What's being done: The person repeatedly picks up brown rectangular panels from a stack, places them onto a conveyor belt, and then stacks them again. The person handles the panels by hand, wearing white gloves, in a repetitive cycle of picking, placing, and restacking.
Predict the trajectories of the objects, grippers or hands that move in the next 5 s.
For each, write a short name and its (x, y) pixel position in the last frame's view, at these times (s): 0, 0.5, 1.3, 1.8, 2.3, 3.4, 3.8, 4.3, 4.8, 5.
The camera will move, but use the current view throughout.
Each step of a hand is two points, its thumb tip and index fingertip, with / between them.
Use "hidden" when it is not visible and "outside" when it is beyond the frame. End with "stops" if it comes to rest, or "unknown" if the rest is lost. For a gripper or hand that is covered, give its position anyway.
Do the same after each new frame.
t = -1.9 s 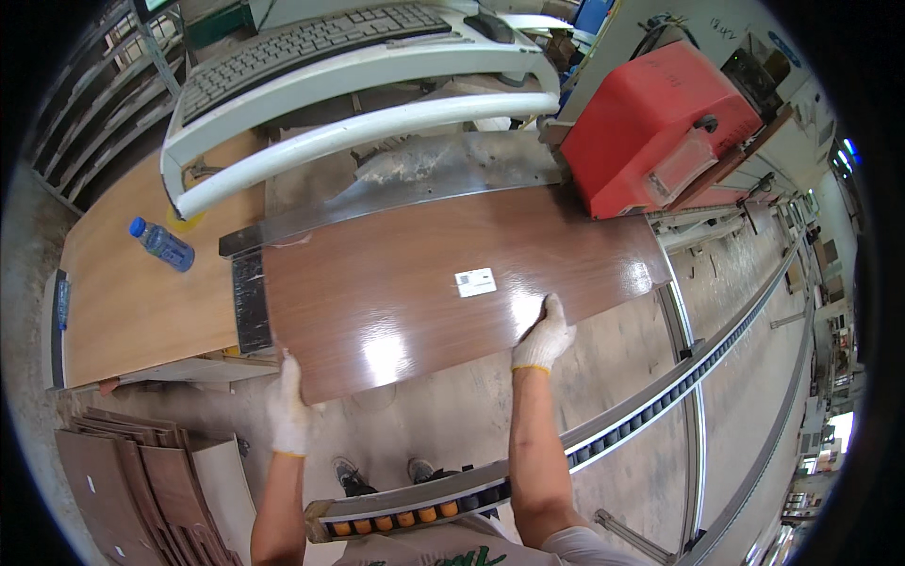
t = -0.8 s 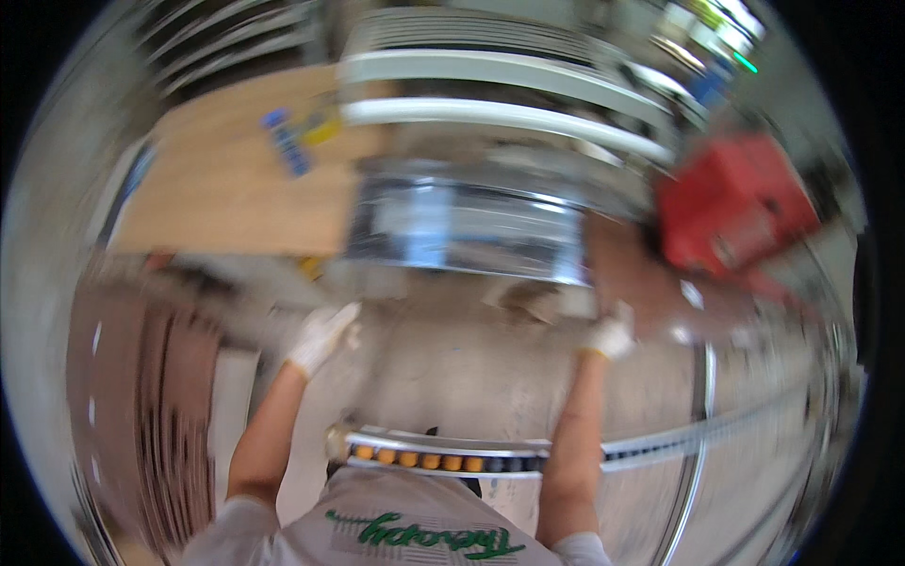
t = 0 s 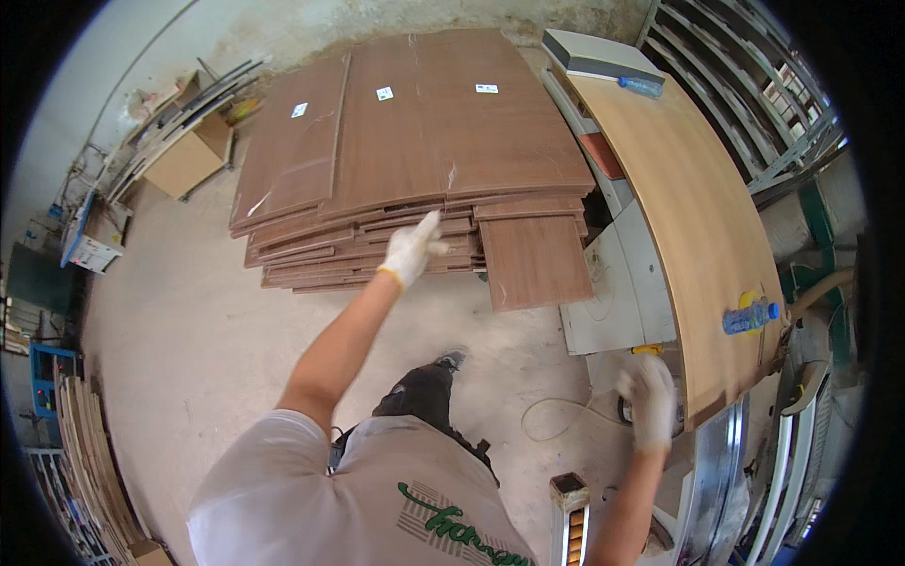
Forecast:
wide long brown panel: (495, 106) (473, 78) (690, 327) (711, 498) (723, 513) outside outside outside hidden hidden
long brown panel: (294, 134) (294, 134) (294, 134) (294, 134) (294, 134) (294, 134) (294, 134) (294, 134) (294, 134) (323, 109)
left hand: (436, 214)/(437, 235) (464, 186)/(470, 204) (513, 194)/(518, 201) (625, 258)/(619, 271) (658, 338)/(639, 343) (665, 519)/(644, 513) (649, 545)/(632, 525) (602, 438)/(575, 436) (355, 253)/(343, 279) (272, 190)/(262, 213)
right hand: (650, 366)/(643, 358) (521, 187)/(514, 201) (663, 510)/(636, 516) outside (653, 528)/(632, 535) (651, 549)/(631, 556) (652, 565)/outside outside (664, 541)/(660, 533) (604, 370)/(615, 363)

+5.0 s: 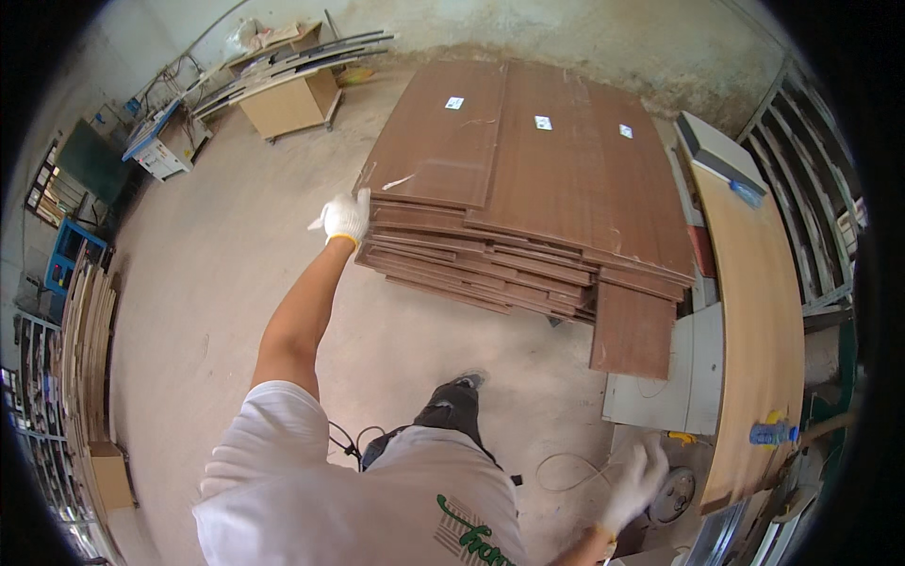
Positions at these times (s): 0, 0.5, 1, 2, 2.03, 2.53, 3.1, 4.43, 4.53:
long brown panel: (445, 125) (446, 116) (525, 169) outside outside outside outside hidden hidden
left hand: (369, 190)/(350, 208) (394, 186)/(383, 199) (532, 341)/(536, 354) (712, 448)/(691, 444) (711, 454)/(690, 451) (698, 513)/(686, 508) outside (626, 373)/(597, 383) (599, 299)/(575, 315)
right hand: (642, 454)/(651, 449) (469, 218)/(508, 205) (545, 346)/(533, 347) outside outside outside outside outside (669, 542)/(674, 533)

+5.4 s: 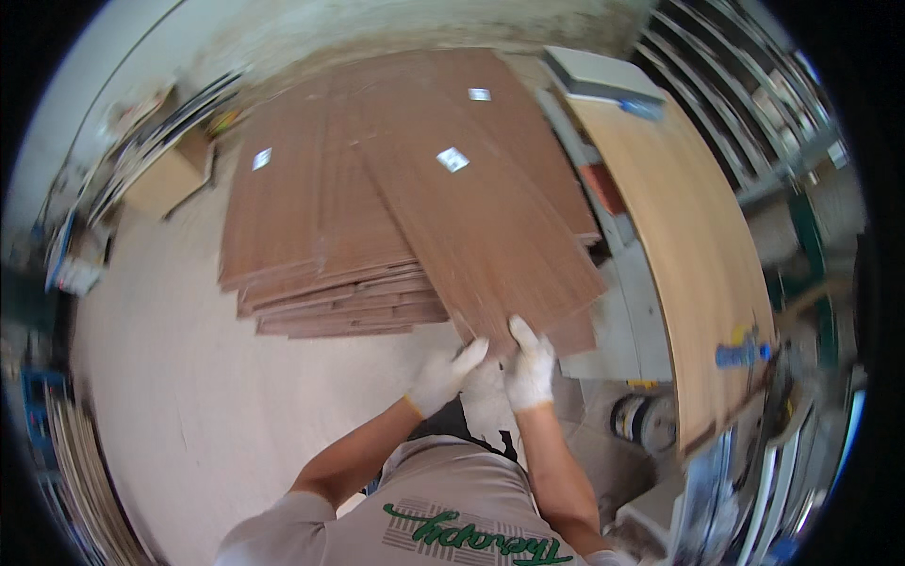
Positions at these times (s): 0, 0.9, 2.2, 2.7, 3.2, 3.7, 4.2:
long brown panel: (467, 191) (697, 526) outside outside outside hidden hidden
left hand: (470, 344)/(480, 350) (635, 321)/(635, 320) (680, 489)/(660, 492) (664, 539)/(650, 524) (642, 458)/(622, 455) (538, 387)/(512, 399) (531, 261)/(514, 266)
right hand: (518, 320)/(519, 308) outside outside (669, 544)/(653, 551) outside outside (630, 276)/(638, 276)

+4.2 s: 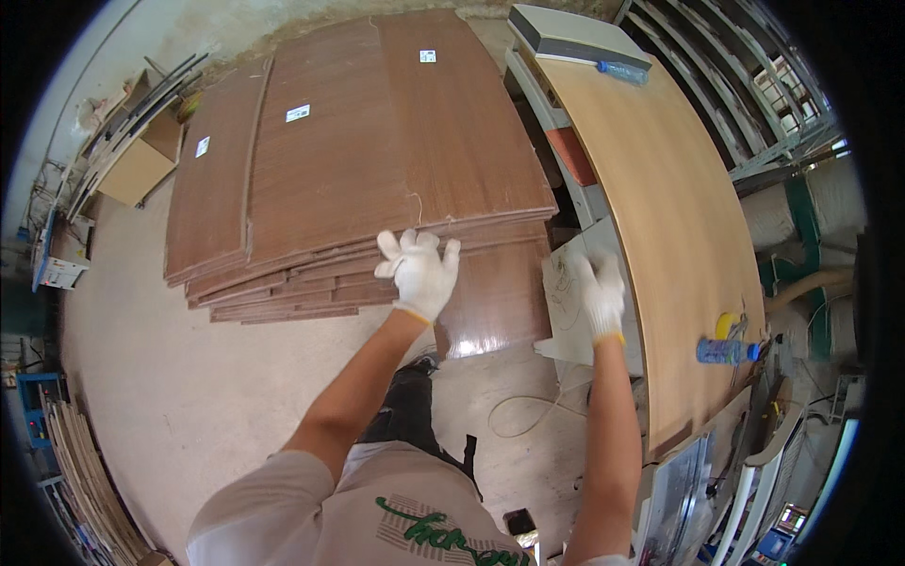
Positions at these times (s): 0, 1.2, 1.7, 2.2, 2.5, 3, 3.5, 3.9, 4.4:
long brown panel: (455, 106) (655, 362) (684, 536) (683, 542) (688, 564) outside outside outside hidden
left hand: (453, 246)/(434, 252) (475, 296)/(486, 265) (587, 315)/(600, 289) (633, 365)/(628, 362) (638, 423)/(628, 412) (651, 502)/(627, 504) (636, 547)/(621, 528) (607, 488)/(610, 466) (385, 381)/(366, 394)
right hand: (580, 262)/(594, 260) (625, 495)/(625, 482) outside (637, 526)/(619, 530) (630, 554)/(621, 557) outside (641, 555)/(621, 559) (619, 562)/(620, 561) outside

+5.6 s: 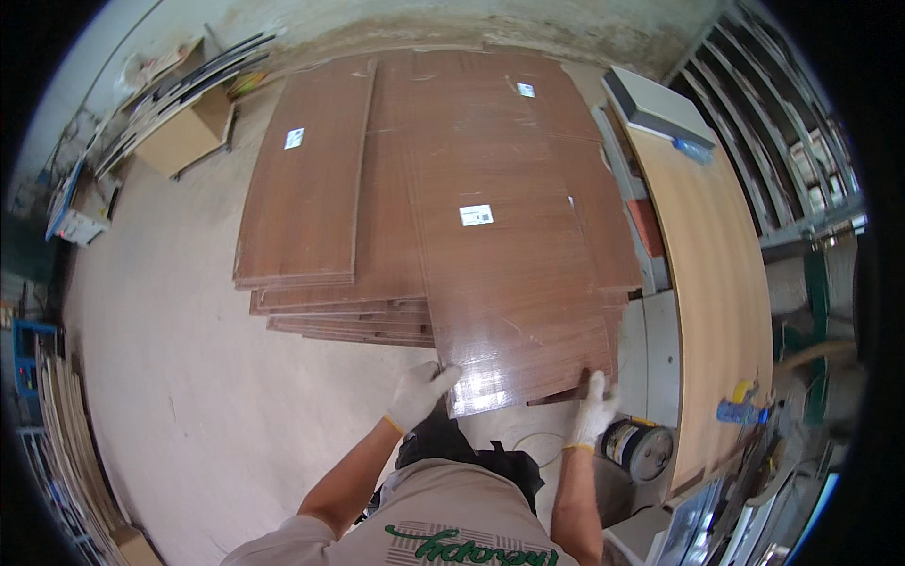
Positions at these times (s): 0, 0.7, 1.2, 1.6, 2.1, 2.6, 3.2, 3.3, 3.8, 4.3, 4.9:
wide long brown panel: (502, 241) (665, 487) outside outside outside outside outside outside hidden hidden hidden
short brown panel: (601, 219) (601, 219) (601, 219) (601, 219) (601, 219) (601, 219) (601, 219) (601, 219) (601, 219) (598, 231) (621, 357)
left hand: (455, 374)/(451, 382) (478, 272)/(479, 259) (649, 347)/(635, 346) (664, 450)/(646, 446) (649, 506)/(639, 488) (639, 556)/(622, 555) (640, 550)/(623, 546) (649, 543)/(631, 542) (570, 488)/(539, 489) (541, 264)/(534, 278) (508, 319)/(488, 305)
right hand: (592, 370)/(604, 370) (595, 556)/(583, 558) outside outside outside outside outside outside outside (619, 441)/(623, 435) (607, 429)/(598, 424)

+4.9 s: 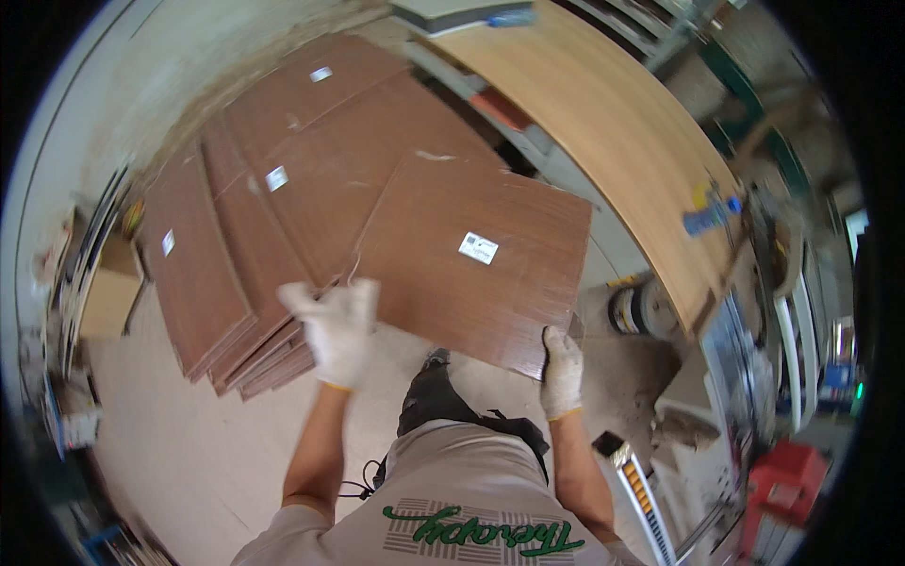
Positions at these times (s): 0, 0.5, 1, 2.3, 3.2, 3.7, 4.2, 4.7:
short brown panel: (474, 262) (710, 420) (728, 444) (725, 507) hidden hidden hidden hidden
short brown panel: (328, 86) (328, 86) (328, 86) (328, 86) (328, 86) (354, 64) (394, 87) (582, 270)
left hand: (368, 296)/(350, 295) (645, 355)/(615, 359) (699, 409)/(671, 405) (677, 461)/(660, 466) (384, 157)/(372, 177) (363, 110)/(347, 130) (352, 129)/(358, 147) (468, 255)/(486, 252)
right hand: (548, 329)/(540, 329) (686, 473)/(675, 470) (695, 474)/(682, 470) (705, 516)/(699, 513) (612, 223)/(613, 217) (441, 61)/(454, 61) (499, 116)/(497, 118) (633, 362)/(627, 343)

